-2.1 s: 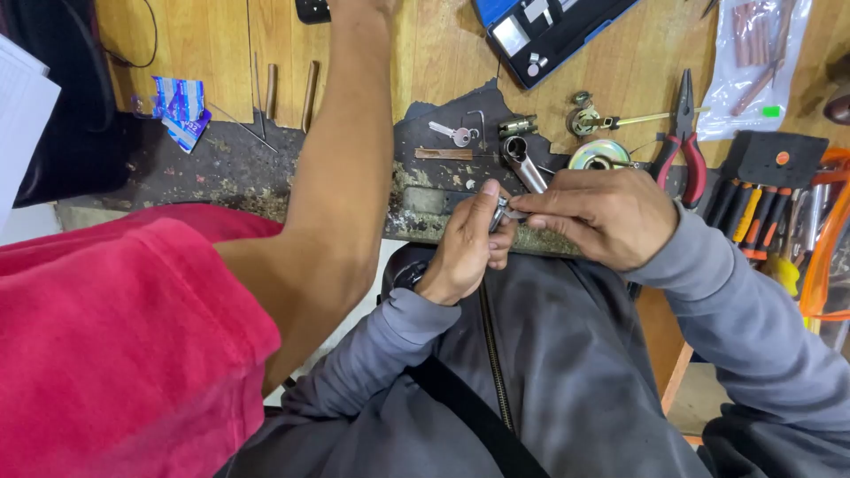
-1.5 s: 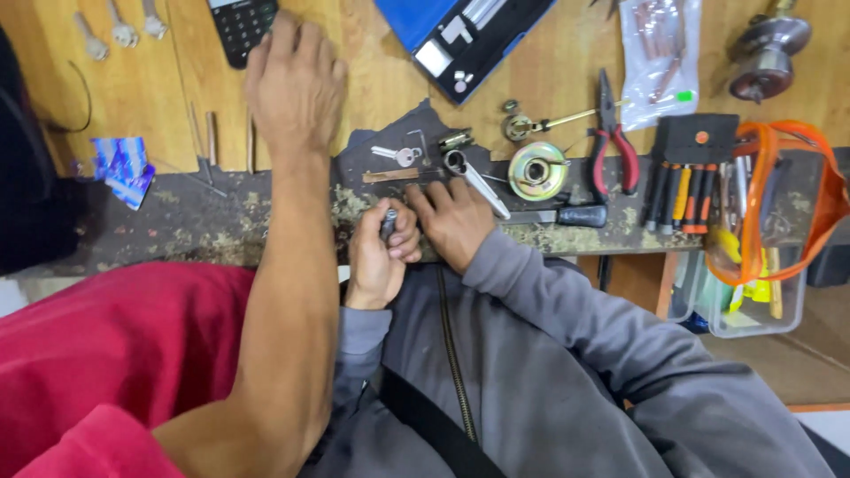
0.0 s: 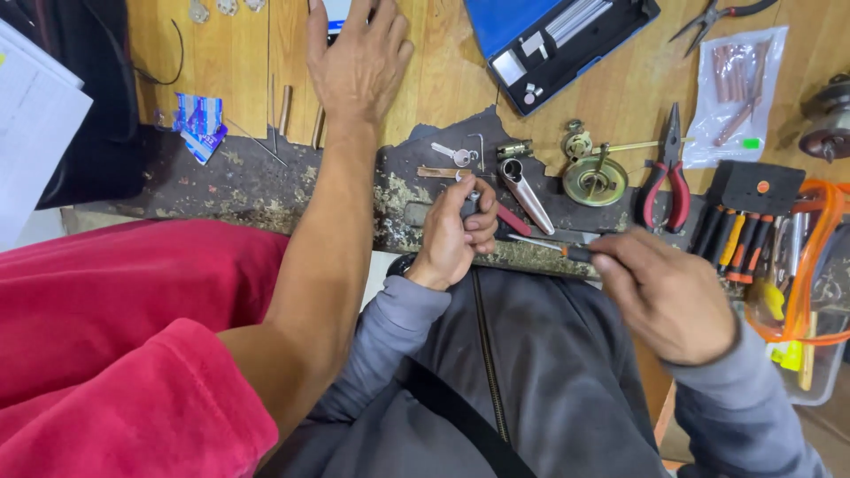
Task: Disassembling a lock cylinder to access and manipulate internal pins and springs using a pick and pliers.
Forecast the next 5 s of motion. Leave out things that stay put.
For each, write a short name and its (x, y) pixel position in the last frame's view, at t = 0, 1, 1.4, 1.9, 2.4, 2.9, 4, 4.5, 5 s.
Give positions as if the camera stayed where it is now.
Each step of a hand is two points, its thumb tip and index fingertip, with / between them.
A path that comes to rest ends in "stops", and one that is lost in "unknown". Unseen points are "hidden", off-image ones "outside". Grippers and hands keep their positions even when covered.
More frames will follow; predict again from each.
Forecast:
silver lock cylinder: (469, 199) (470, 203) (460, 204) (455, 202) (449, 201) (444, 200) (462, 186) (469, 188) (463, 193)
black and orange precision screwdriver: (574, 252) (495, 225) (476, 226) (477, 226) (456, 220) (463, 216) (477, 204) (481, 206) (474, 211)
left hand: (474, 178)/(482, 208) (463, 180)/(482, 209) (452, 179)/(469, 204) (453, 183)/(471, 212) (431, 180)/(451, 205) (431, 171)/(454, 197) (439, 167)/(476, 187) (458, 172)/(487, 193) (442, 176)/(471, 200)
right hand: (600, 262)/(595, 249) (524, 267)/(509, 232) (499, 272)/(485, 233) (500, 266)/(486, 233) (476, 265)/(465, 235) (484, 253)/(469, 224) (505, 238)/(491, 213) (501, 244)/(493, 214) (496, 246)/(486, 221)

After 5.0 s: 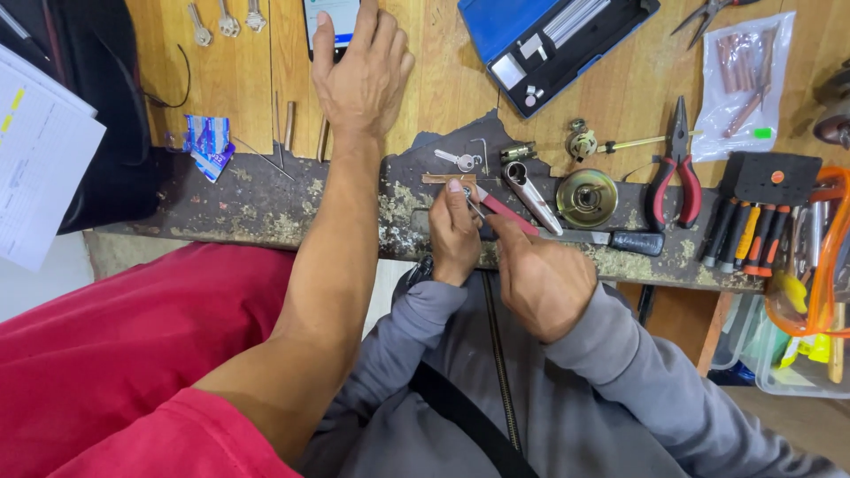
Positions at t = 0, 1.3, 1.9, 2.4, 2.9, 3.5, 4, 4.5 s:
silver lock cylinder: (467, 197) (467, 201) (454, 203) (456, 206) (459, 208) (447, 208) stops
black and orange precision screwdriver: (479, 214) (482, 216) (471, 219) (465, 221) (469, 222) (457, 225) (453, 223) (469, 226)
left hand: (445, 181)/(476, 203) (452, 189)/(483, 213) (437, 191)/(470, 213) (437, 194)/(469, 221) (440, 196)/(471, 224) (426, 196)/(459, 220) (424, 191)/(454, 216) (432, 188)/(463, 217)
right hand: (503, 248)/(492, 224) (507, 244)/(497, 221) (498, 243)/(487, 225) (492, 256)/(478, 225) (496, 251)/(489, 236) (473, 267)/(464, 234) (481, 263)/(466, 231) (493, 250)/(477, 228)

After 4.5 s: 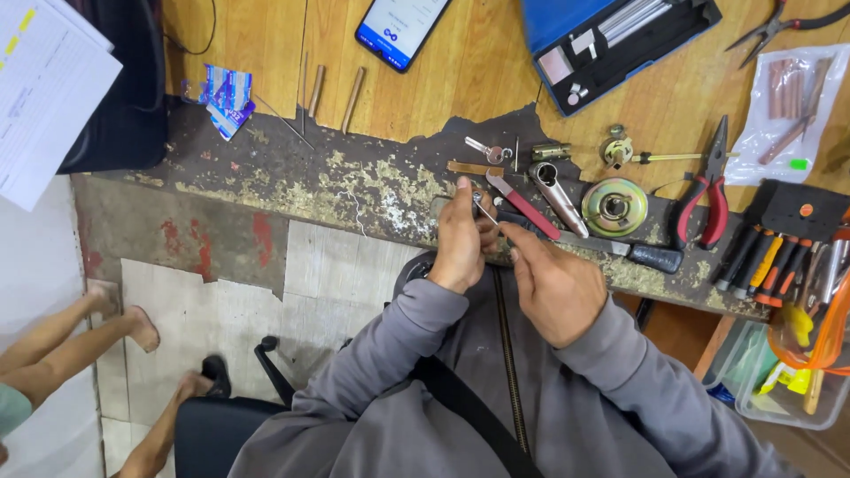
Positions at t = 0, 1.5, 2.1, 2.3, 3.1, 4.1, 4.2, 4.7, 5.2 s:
silver lock cylinder: (475, 203) (467, 208) (462, 210) (475, 209) (508, 229) (508, 237) (505, 232) (483, 217) (484, 218)
black and orange precision screwdriver: (494, 223) (475, 219) (480, 219) (541, 221) (564, 191) (557, 200) (564, 191) (561, 257) (538, 254)
left hand: (460, 178)/(488, 213) (452, 189)/(480, 216) (449, 185)/(470, 221) (470, 178)/(481, 220) (473, 175)/(516, 241) (507, 190)/(513, 249) (502, 193)/(509, 245) (481, 199)/(495, 224) (486, 197)/(490, 230)
right hand: (517, 251)/(502, 226) (494, 258)/(482, 223) (500, 251)/(485, 222) (519, 234)/(531, 203) (534, 215)/(544, 182) (529, 225)/(537, 185) (526, 220)/(541, 176) (564, 270)/(554, 233) (550, 274)/(536, 239)

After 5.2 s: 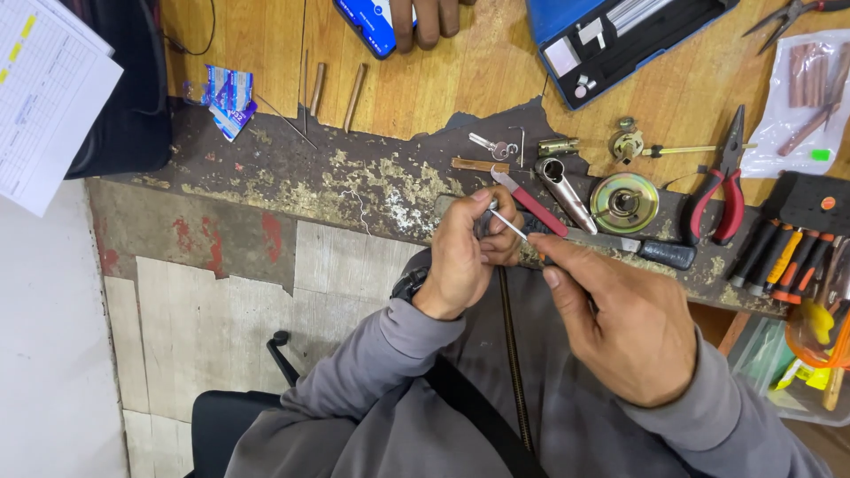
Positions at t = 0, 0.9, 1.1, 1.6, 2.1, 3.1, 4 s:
black and orange precision screwdriver: (542, 255) (494, 212) (527, 232) (578, 254) (597, 244) (591, 258) (574, 268)
left hand: (488, 197)/(492, 230) (476, 185)/(497, 211) (502, 192)/(498, 212) (482, 208)/(501, 217) (516, 234)/(522, 205) (485, 216)/(510, 226) (487, 239)/(504, 241)
right hand: (554, 275)/(540, 240) (507, 243)/(497, 208) (528, 243)/(523, 219) (555, 252)/(551, 223) (584, 241)/(574, 228) (602, 278)/(595, 247) (586, 285)/(576, 252)

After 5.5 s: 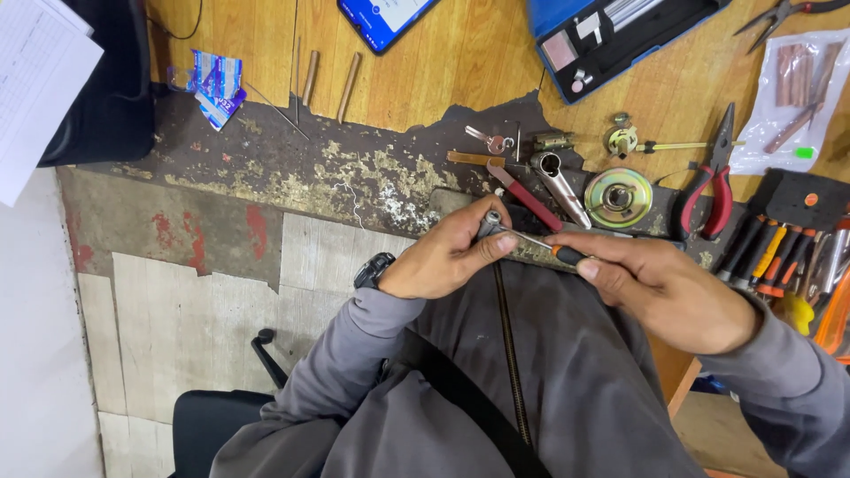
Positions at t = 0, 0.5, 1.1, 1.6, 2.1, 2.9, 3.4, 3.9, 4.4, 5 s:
silver lock cylinder: (490, 224) (493, 225) (494, 220) (495, 229) (499, 232) (500, 233) (500, 226) (496, 224) (509, 231) (507, 237)
black and orange precision screwdriver: (567, 255) (568, 252) (559, 255) (558, 264) (550, 258) (544, 251) (535, 238) (526, 226) (517, 215) (555, 235)
left hand: (515, 238)/(507, 241) (518, 235)/(509, 242) (520, 228)/(506, 238) (519, 239)/(508, 246) (524, 243)/(517, 249) (526, 243)/(511, 254) (527, 234)/(511, 243) (521, 224)/(516, 241) (535, 226)/(531, 249) (496, 206)/(523, 248)
right hand: (586, 266)/(547, 237) (586, 258)/(545, 235) (576, 274)/(557, 242) (562, 274)/(534, 235) (564, 279)/(537, 240) (566, 278)/(537, 240) (587, 277)/(541, 237) (563, 262)/(530, 236) (548, 247)/(527, 222) (577, 270)/(565, 238)

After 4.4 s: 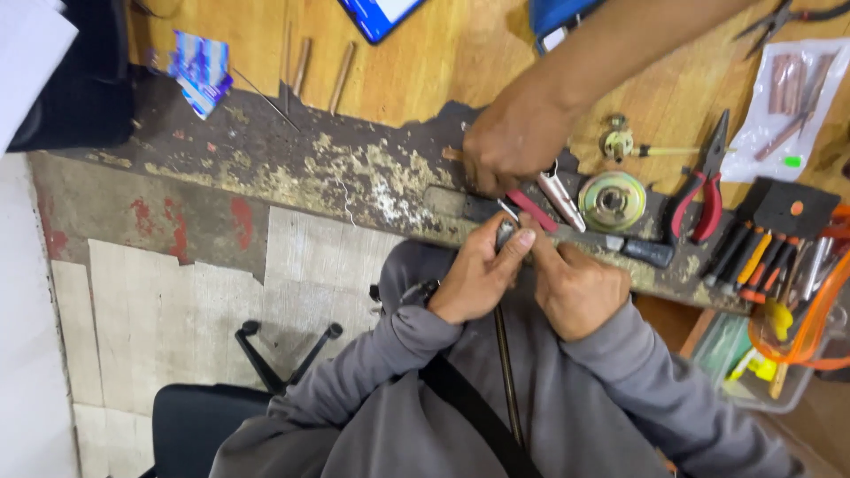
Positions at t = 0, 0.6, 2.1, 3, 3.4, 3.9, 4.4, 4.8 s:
silver lock cylinder: (505, 234) (503, 240) (497, 235) (510, 246) (498, 227) (492, 223) stops
black and orange precision screwdriver: (513, 216) (551, 239) (563, 267) (555, 216) (576, 236) (564, 254) (546, 249) (513, 230)
left hand: (531, 229)/(526, 251) (493, 208)/(519, 251) (493, 206)/(500, 253) (508, 202)/(534, 242) (486, 191)/(526, 234) (494, 195)/(511, 227) (486, 189)/(507, 225) (489, 188)/(501, 233)
right hand: (543, 249)/(522, 224) (572, 275)/(561, 242) (568, 288)/(558, 248) (526, 240)/(533, 203) (574, 242)/(560, 202) (562, 262)/(543, 231) (554, 261)/(536, 228) (551, 269)/(527, 232)

